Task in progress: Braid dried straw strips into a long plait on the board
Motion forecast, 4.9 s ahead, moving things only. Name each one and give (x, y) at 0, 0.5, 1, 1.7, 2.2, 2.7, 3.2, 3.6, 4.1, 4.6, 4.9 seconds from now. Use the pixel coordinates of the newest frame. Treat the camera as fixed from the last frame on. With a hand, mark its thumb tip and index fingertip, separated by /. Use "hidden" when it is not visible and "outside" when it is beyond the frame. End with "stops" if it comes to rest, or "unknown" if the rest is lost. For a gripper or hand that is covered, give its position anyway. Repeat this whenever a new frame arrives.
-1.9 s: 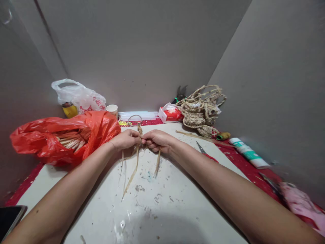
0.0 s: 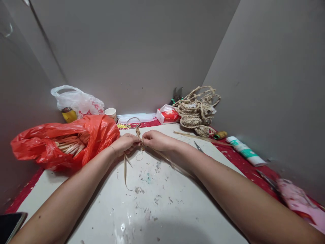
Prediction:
straw plait with loose ends: (140, 140) (139, 141) (139, 141) (138, 140) (138, 138) (139, 138) (140, 137) (141, 136) (140, 136) (140, 133) (138, 138)
left hand: (141, 142)/(139, 145) (142, 141)/(138, 144) (144, 141)/(137, 143) (141, 141)/(139, 143) (137, 144)/(134, 149) (150, 165)/(147, 168) (138, 133)/(131, 139) (141, 137)/(136, 139) (139, 143)/(137, 143) (136, 133)/(134, 133) (136, 139)/(137, 141)
right hand: (142, 144)/(145, 147) (145, 143)/(147, 148) (138, 156)/(148, 160) (138, 138)/(148, 142) (136, 142)/(144, 143) (137, 142)/(140, 141) (138, 137)/(143, 137) (138, 136)/(144, 137) (138, 135)/(144, 136) (137, 135)/(144, 136) (136, 140)/(143, 141)

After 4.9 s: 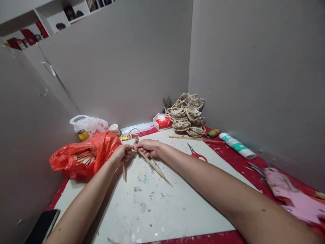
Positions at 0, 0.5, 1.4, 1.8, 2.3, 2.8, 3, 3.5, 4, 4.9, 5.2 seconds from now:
straw plait with loose ends: (135, 147) (137, 150) (133, 155) (135, 153) (137, 151) (137, 148) (138, 150) (136, 153) stops
long dried straw strip: (189, 138) (189, 138) (189, 138) (189, 138) (189, 138) (189, 138) (182, 142) (155, 158) (148, 194) (140, 180) (149, 206)
left hand: (133, 148)/(135, 150) (138, 151)/(137, 154) (138, 152)/(135, 155) (137, 152)/(137, 154) (137, 151)/(136, 153) (138, 150)/(137, 153) (138, 150)/(137, 154) (137, 152)/(136, 155) stops
right hand: (134, 149)/(139, 149) (139, 154)/(142, 156) (132, 159)/(140, 165) (139, 158)/(144, 160) (139, 152)/(141, 156) (140, 141)/(144, 144) (166, 136)/(165, 136) (137, 133)/(143, 134) (134, 157)/(140, 160) (142, 148)/(142, 148) (140, 148)/(141, 150)

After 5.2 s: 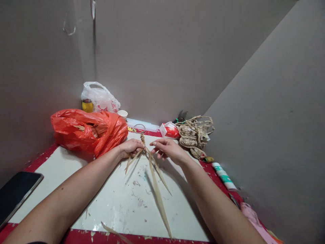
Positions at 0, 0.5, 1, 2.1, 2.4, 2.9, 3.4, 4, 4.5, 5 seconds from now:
right hand: (152, 142)/(151, 145) (145, 147)/(147, 151) (143, 148)/(149, 152) (145, 147)/(149, 149) (146, 150)/(147, 153) (149, 148)/(149, 153) (155, 147)/(158, 151) (148, 156)/(147, 155) (150, 149)/(151, 155) (147, 146)/(149, 151)

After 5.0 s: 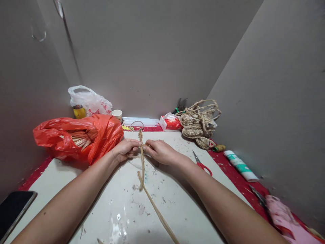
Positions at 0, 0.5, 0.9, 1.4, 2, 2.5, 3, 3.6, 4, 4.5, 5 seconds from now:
straw plait with loose ends: (141, 144) (143, 144) (145, 145) (144, 143) (144, 144) (142, 143) (144, 143) (149, 147) (149, 146) stops
long dried straw strip: (156, 209) (156, 209) (156, 209) (156, 209) (156, 209) (156, 209) (156, 209) (156, 209) (160, 216) (113, 173) (123, 169)
left hand: (143, 145)/(143, 147) (144, 145)/(143, 146) (148, 146)/(145, 147) (146, 146)/(145, 148) (148, 145)/(146, 146) (145, 145)/(143, 145) (148, 147)/(147, 148) (135, 152)/(134, 154) (151, 188)/(143, 187) (137, 151)/(135, 150) (138, 147)/(134, 147)
right hand: (144, 147)/(147, 152) (147, 146)/(149, 152) (148, 147)/(151, 153) (147, 147)/(147, 152) (141, 159)/(140, 158) (141, 141)/(144, 149) (143, 142)/(148, 150) (146, 147)/(149, 154) stops

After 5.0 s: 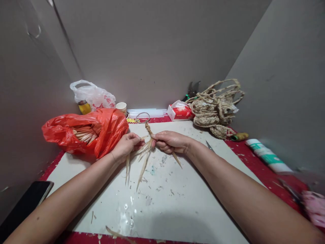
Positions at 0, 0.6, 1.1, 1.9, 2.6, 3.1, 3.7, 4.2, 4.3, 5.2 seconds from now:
straw plait with loose ends: (151, 136) (150, 138) (150, 137) (147, 137) (146, 138) (148, 141) (146, 140) stops
long dried straw strip: (128, 161) (129, 166) (131, 155) (133, 181) hidden hidden hidden hidden hidden hidden
left hand: (142, 139)/(139, 139) (149, 143)/(146, 143) (149, 142)/(146, 143) (146, 144)/(145, 140) (148, 139)/(148, 145) (149, 143)/(145, 147) (148, 143)/(145, 147) (148, 141)/(140, 144) (149, 141)/(142, 146) (148, 141)/(147, 146)
right hand: (151, 136)/(154, 145) (150, 137)/(153, 146) (150, 137)/(154, 147) (142, 140)/(151, 144) (146, 142)/(149, 146) (149, 146)/(152, 151) (150, 144)/(154, 151) (148, 147)/(150, 155) (148, 149)/(150, 154) (145, 140)/(154, 147)

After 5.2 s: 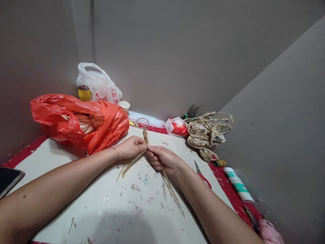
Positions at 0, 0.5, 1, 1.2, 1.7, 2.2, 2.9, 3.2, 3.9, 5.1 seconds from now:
left hand: (150, 148)/(146, 153) (144, 151)/(141, 157) (148, 146)/(148, 151) (146, 145)/(146, 151) (148, 151)/(146, 157) (149, 149)/(144, 154) (151, 149)/(146, 153) (152, 151)/(150, 157) (146, 165)/(148, 164) (148, 152)/(146, 158)
right hand: (147, 145)/(154, 155) (145, 148)/(152, 156) (147, 150)/(151, 154) (147, 148)/(148, 153) (149, 154)/(150, 161) (147, 155)/(148, 167) (150, 142)/(153, 155) (146, 148)/(154, 159) (146, 152)/(152, 159) (149, 156)/(150, 162)

